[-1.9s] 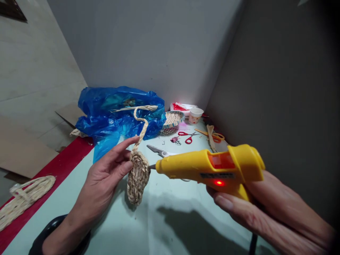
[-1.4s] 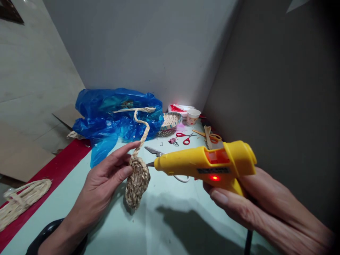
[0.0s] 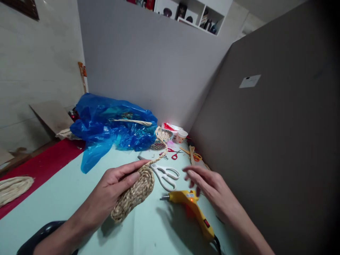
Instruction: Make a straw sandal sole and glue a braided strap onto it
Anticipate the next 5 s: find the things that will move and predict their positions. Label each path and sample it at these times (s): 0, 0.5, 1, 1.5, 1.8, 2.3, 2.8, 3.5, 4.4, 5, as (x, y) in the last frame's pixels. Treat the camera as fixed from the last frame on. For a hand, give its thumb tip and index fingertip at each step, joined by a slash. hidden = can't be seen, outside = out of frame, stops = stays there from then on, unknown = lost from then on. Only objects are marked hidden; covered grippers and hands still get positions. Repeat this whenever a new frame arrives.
woven straw sole with braided tail: (135, 193) (135, 188) (131, 188) (129, 189) (129, 189) (129, 190) (129, 199) (141, 199) (143, 206) (141, 221)
left hand: (144, 169)/(150, 160) (144, 169)/(148, 163) (140, 167)/(144, 160) (139, 167)/(142, 160) (139, 167)/(142, 163) (139, 168)/(141, 163) (141, 170)/(139, 165) (144, 171)/(145, 169) (149, 177)/(148, 174) (152, 184)/(154, 180)
right hand: (186, 172)/(181, 179) (163, 165)/(163, 164) (158, 172)/(158, 170) (155, 175)/(152, 172) (154, 177)/(149, 175) (152, 185)/(143, 178) (150, 178)/(144, 177) (148, 178)/(147, 174) (166, 157)/(164, 167) (142, 166)/(152, 173)

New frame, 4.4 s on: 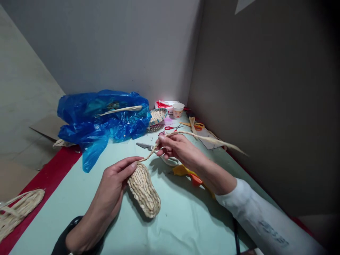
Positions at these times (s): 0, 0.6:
woven straw sole with braided tail: (143, 190) (145, 203)
left hand: (144, 162)/(144, 158) (148, 168)/(150, 162)
right hand: (158, 137)/(157, 147) (137, 152)/(148, 157)

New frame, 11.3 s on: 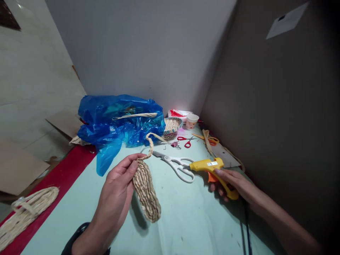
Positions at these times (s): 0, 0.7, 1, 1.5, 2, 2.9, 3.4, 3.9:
woven straw sole with braided tail: (146, 191) (155, 203) (152, 200) (150, 201) (148, 201) (142, 198) (143, 198) (143, 194)
left hand: (143, 159)/(144, 154) (154, 167)/(157, 165) (149, 165)/(151, 162) (149, 167)/(151, 163) (147, 168)/(149, 164) (140, 166)/(141, 164) (139, 171)/(134, 168) (136, 168)/(132, 168)
right hand: (213, 167)/(210, 184) (168, 165)/(170, 168) (164, 178)/(162, 179) (163, 186)/(158, 188) (164, 190)/(154, 187) (162, 193)/(148, 188) unknown

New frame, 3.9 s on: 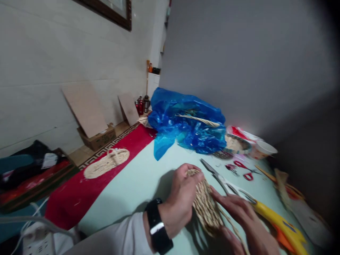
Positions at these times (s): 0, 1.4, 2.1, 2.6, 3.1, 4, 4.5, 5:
woven straw sole with braided tail: (205, 203) (240, 225) (227, 206) (212, 213) (208, 206) (202, 205) (201, 206) (210, 203)
left hand: (203, 173)/(195, 170) (236, 194)/(221, 184) (218, 172)/(214, 179) (211, 167)/(210, 187) (182, 138)/(184, 147) (205, 159)/(215, 172) (189, 148)/(191, 153) (190, 148)/(190, 148)
right hand: (218, 220)/(210, 195) (258, 208)/(245, 207) (244, 209)/(231, 201) (224, 199)/(216, 200) (212, 198)/(212, 192) (206, 180)/(210, 197) (210, 193)/(202, 193) (226, 177)/(220, 184)

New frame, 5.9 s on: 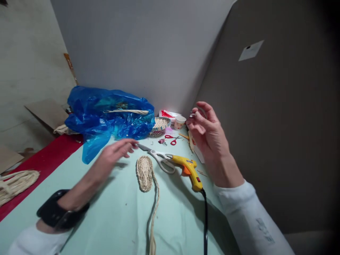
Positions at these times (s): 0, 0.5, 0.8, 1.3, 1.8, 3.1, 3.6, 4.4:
left hand: (135, 143)/(141, 145) (120, 133)/(121, 132) (127, 138)/(125, 153) (113, 140)/(104, 170) (75, 142)/(77, 137) unknown
right hand: (192, 113)/(195, 106) (136, 124)/(138, 135) (127, 127)/(132, 148) (94, 138)/(130, 158) (77, 149)/(60, 150) unknown

